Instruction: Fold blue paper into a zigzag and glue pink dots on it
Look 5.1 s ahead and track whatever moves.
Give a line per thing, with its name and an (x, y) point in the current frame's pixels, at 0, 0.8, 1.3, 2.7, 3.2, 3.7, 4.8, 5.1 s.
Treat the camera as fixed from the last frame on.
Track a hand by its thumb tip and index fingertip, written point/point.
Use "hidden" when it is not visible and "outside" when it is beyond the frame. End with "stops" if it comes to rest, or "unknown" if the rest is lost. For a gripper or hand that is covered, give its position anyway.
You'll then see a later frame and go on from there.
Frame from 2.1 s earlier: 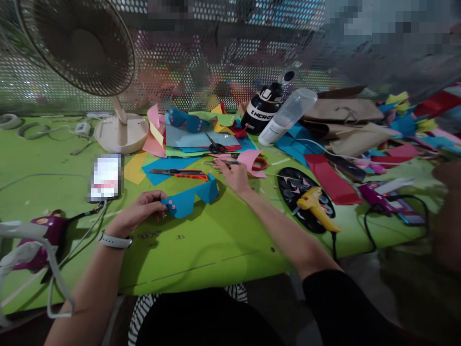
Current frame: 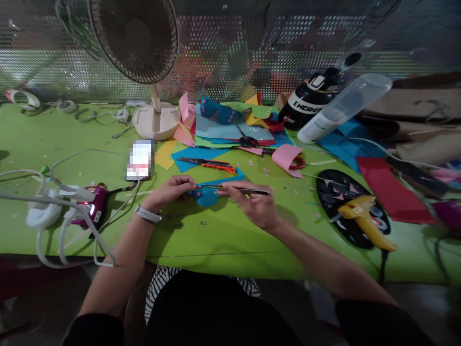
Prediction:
blue paper glasses cutout: (215, 190) (215, 190) (216, 191) (217, 184) (217, 181) (219, 179) stops
metal tweezers: (239, 190) (239, 180) (239, 180) (238, 187) stops
left hand: (198, 187)/(196, 190) (198, 187)/(196, 189) (198, 188)/(197, 191) (193, 185)/(193, 184) (193, 184)/(191, 182) stops
right hand: (226, 192)/(220, 187) (234, 175)/(228, 178) (234, 175)/(226, 178) (235, 181)/(229, 183) stops

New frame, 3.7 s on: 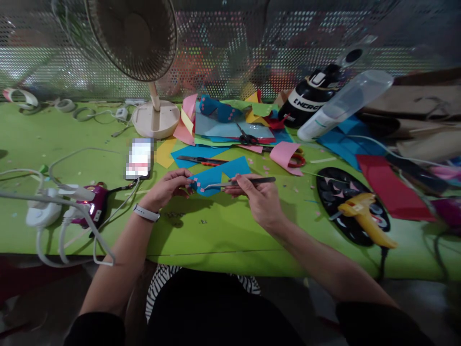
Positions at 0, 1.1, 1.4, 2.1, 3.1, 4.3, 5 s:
blue paper glasses cutout: (219, 177) (220, 176) (220, 176) (220, 190) (216, 176) (188, 175) (189, 175)
metal tweezers: (241, 184) (243, 183) (242, 184) (251, 169) (258, 177) (248, 189) (242, 190)
small pink paper dot: (202, 190) (202, 190) (202, 190) (199, 199) hidden hidden hidden
left hand: (193, 182)/(191, 179) (192, 181)/(190, 178) (192, 182)/(190, 178) (191, 188)/(192, 185) (242, 190)/(236, 183) (206, 174)/(201, 171) (210, 177)/(205, 176)
right hand: (236, 178)/(229, 180) (239, 178)/(232, 180) (238, 179)/(230, 180) (245, 174)/(242, 166) (233, 176)/(236, 168) (242, 196)/(238, 179) (350, 211)/(359, 206)

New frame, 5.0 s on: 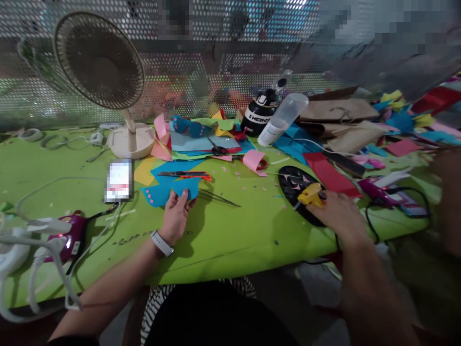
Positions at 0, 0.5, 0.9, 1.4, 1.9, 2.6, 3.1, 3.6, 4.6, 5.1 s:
yellow hot glue gun: (313, 196) (313, 195) (338, 185) (228, 188) (223, 191) (223, 191) (223, 190) (260, 189) (309, 189) (309, 191)
right hand: (309, 203)/(314, 197) (308, 204)/(318, 200) (322, 194)/(335, 189) (221, 198)/(223, 202) (215, 199)/(217, 205) stops

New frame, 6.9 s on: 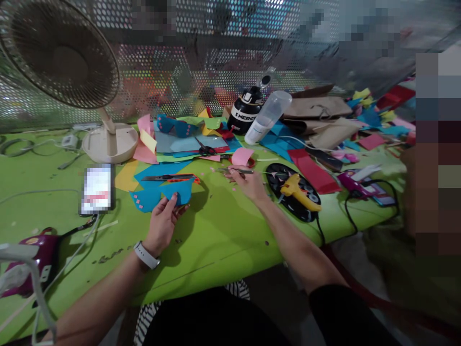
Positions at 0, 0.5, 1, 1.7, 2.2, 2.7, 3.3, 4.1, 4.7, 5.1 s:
right hand: (230, 171)/(226, 169) (229, 172)/(225, 171) (231, 172)/(226, 170) (233, 170)/(228, 168) (229, 174)/(225, 172) (231, 173)/(228, 173) (232, 171)/(229, 171) (236, 166)/(234, 168) (235, 166)/(234, 168) (241, 165)/(238, 166)

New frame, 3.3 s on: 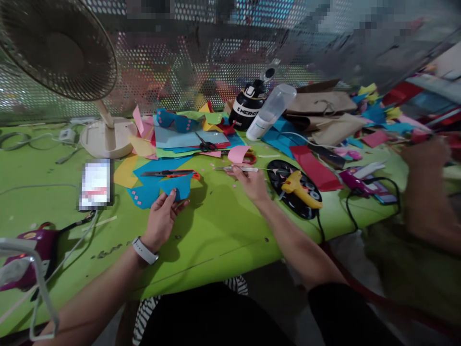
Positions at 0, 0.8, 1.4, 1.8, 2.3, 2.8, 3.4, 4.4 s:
metal tweezers: (238, 169) (238, 166) (238, 166) (245, 164) (226, 181) stops
left hand: (178, 191)/(176, 191) (177, 192)/(175, 192) (177, 192)/(175, 192) (178, 193)/(176, 192) (181, 194)/(183, 194) stops
right hand: (233, 167)/(229, 167) (236, 162)/(234, 164) (236, 162)/(234, 164) (241, 161)/(238, 162) (224, 180)/(218, 179) (225, 180)/(220, 177) (224, 179)/(219, 178) (222, 180)/(216, 179)

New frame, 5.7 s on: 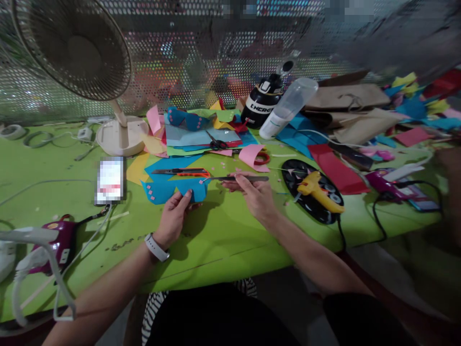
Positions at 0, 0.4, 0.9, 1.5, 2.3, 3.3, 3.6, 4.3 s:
metal tweezers: (237, 178) (237, 179) (246, 179) (215, 209) stops
yellow hot glue gun: (315, 189) (315, 189) (315, 189) (314, 184) (314, 176) (221, 197) stops

